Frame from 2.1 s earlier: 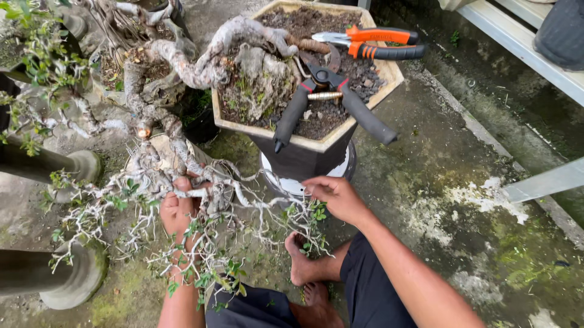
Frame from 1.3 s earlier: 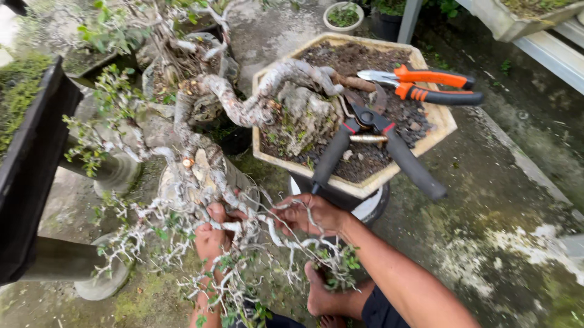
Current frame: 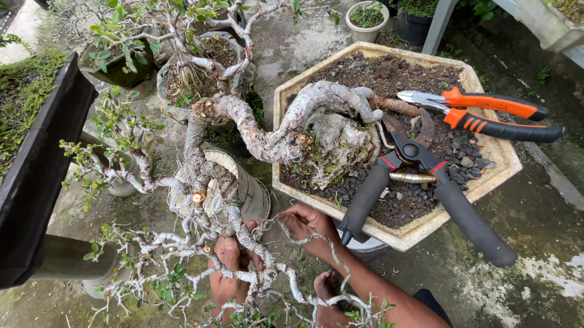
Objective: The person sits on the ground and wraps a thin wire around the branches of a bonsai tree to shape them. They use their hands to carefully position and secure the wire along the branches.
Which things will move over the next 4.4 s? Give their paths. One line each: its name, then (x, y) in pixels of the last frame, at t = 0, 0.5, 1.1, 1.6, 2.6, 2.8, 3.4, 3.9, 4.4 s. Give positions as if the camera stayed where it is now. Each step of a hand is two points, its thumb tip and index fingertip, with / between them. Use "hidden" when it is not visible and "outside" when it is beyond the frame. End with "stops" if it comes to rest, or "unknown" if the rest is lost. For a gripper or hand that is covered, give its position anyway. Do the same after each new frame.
thin gray wire: (281, 224) (277, 219) (272, 216) (276, 219) (281, 215) (279, 213) (277, 198) (292, 195) (296, 201)
left hand: (230, 239)/(250, 230) (231, 239)/(246, 241) (231, 238)/(238, 247) (231, 233)/(253, 219) (267, 230)/(265, 239) (270, 227)/(270, 228) (268, 218)/(269, 217) (246, 211)/(274, 210) (258, 220)/(259, 217)
right hand: (282, 218)/(280, 221) (274, 210)/(283, 222) (267, 203)/(272, 214) (286, 196)/(259, 199) (289, 211)/(272, 195) (287, 214)/(273, 191) (302, 222)/(283, 191) (314, 238)/(302, 201) (328, 229)/(316, 209)

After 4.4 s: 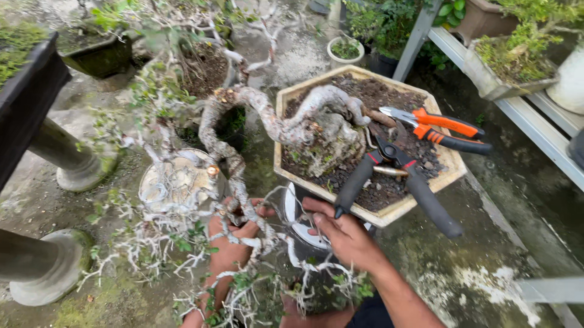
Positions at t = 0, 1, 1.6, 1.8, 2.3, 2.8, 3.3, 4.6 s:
thin gray wire: (288, 193) (300, 206) (304, 223) (305, 221) (305, 216) (301, 218) (301, 219) (283, 223)
right hand: (315, 219)/(304, 203) (348, 257)/(339, 242) (311, 312)/(306, 304) (298, 309)/(302, 319) (328, 305)/(322, 291) (324, 292)/(315, 294) (346, 286)/(338, 279) (280, 233)/(287, 238)

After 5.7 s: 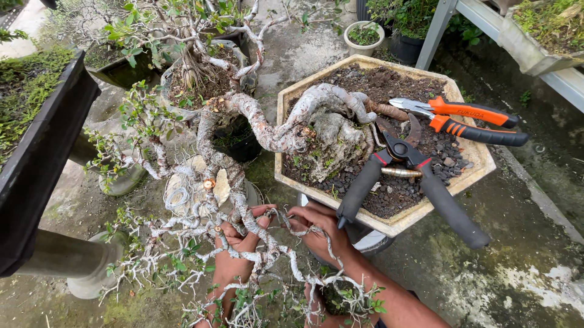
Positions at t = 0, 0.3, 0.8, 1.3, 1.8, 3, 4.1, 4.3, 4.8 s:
thin gray wire: (290, 225) (291, 218) (299, 219) (311, 218) (312, 221) (326, 210) (318, 220) (316, 223) (317, 224)
left hand: (264, 221)/(265, 207) (264, 222)/(268, 208) (260, 221)/(263, 213) (261, 224)/(257, 221) (254, 247)/(261, 243) (275, 208)/(290, 202) (284, 212)/(294, 201) (294, 213)/(299, 209) (295, 233)/(298, 221)
right hand: (293, 222)/(289, 219) (297, 214)/(295, 210) (322, 229)/(309, 224) (342, 243)/(331, 230) (347, 255)/(337, 240) (363, 241)/(358, 228) (337, 319)/(317, 293) (328, 318)/(311, 295) (333, 306)/(322, 279)

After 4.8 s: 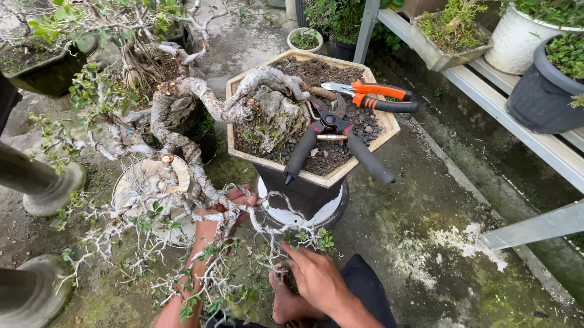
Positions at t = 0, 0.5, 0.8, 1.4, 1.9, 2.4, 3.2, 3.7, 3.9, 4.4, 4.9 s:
left hand: (252, 205)/(255, 196) (252, 199)/(252, 189) (253, 199)/(253, 191) (242, 198)/(242, 187) (254, 191)/(248, 191) (253, 193)/(253, 204) (253, 196)/(250, 205) (242, 222)/(238, 227) (256, 203)/(259, 213) (255, 203)/(260, 209) (259, 197)/(263, 212)
right hand: (292, 264)/(281, 243) (287, 286)/(287, 258) (306, 258)/(304, 252) (312, 219)/(315, 217) (279, 214)/(285, 215) (282, 199)/(293, 209) (271, 196)/(279, 188) (268, 194)/(280, 185) (276, 195)/(279, 187) (288, 223)/(273, 207) (300, 222)/(281, 206)

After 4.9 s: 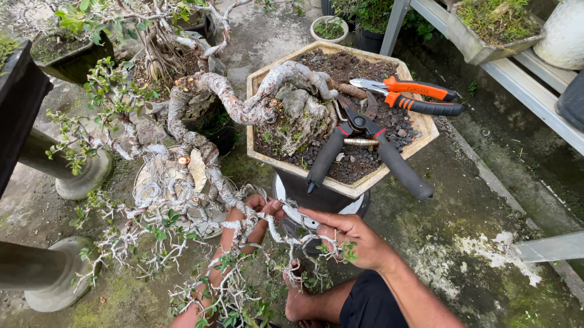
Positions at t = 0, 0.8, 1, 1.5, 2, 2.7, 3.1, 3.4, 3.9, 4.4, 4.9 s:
left hand: (277, 201)/(281, 217) (279, 212)/(277, 209) (279, 215)/(273, 208) (283, 211)/(276, 212) (284, 210)/(278, 209) (278, 204)/(278, 216) (277, 199)/(278, 213) (281, 201)/(275, 216) (280, 199)/(281, 205) (250, 207)/(266, 191) (229, 232)/(241, 224)
right hand: (319, 231)/(300, 211) (301, 260)/(294, 244) (313, 264)/(308, 251) (310, 294)/(305, 281) (286, 295)/(284, 277) (332, 257)/(326, 251) (314, 244)/(306, 232) (309, 228)/(306, 227) (316, 202)/(312, 197) (308, 212)/(301, 198) (363, 207)/(374, 193)

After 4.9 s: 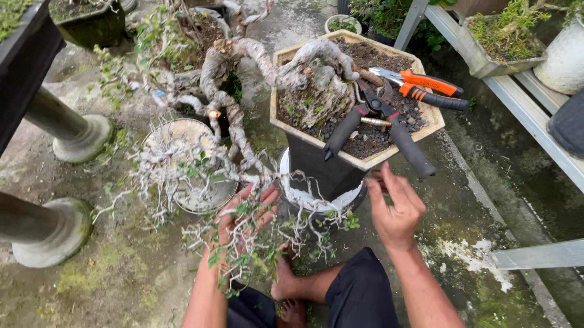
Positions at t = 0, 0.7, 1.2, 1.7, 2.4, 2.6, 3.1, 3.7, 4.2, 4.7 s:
thin gray wire: (299, 177) (299, 177) (299, 177) (299, 177) (299, 177) (299, 177) (299, 177) (299, 177) (272, 155) (266, 156)
left hand: (240, 195)/(251, 190) (238, 299)/(245, 285) (310, 311)/(308, 287) (333, 237)/(313, 212) (316, 194)/(286, 187) (293, 194)/(275, 184) (306, 238)/(294, 213) (250, 228)/(246, 242) (254, 197)/(257, 177) (270, 169)/(272, 151)
right hand: (370, 181)/(382, 168) (368, 217)/(365, 216) (416, 254)/(411, 248) (445, 163)/(429, 139) (411, 148)/(410, 139) (398, 150)/(399, 143) (347, 200)/(348, 187) (298, 183)/(303, 173) (299, 176)/(295, 169) (299, 179)/(298, 171)

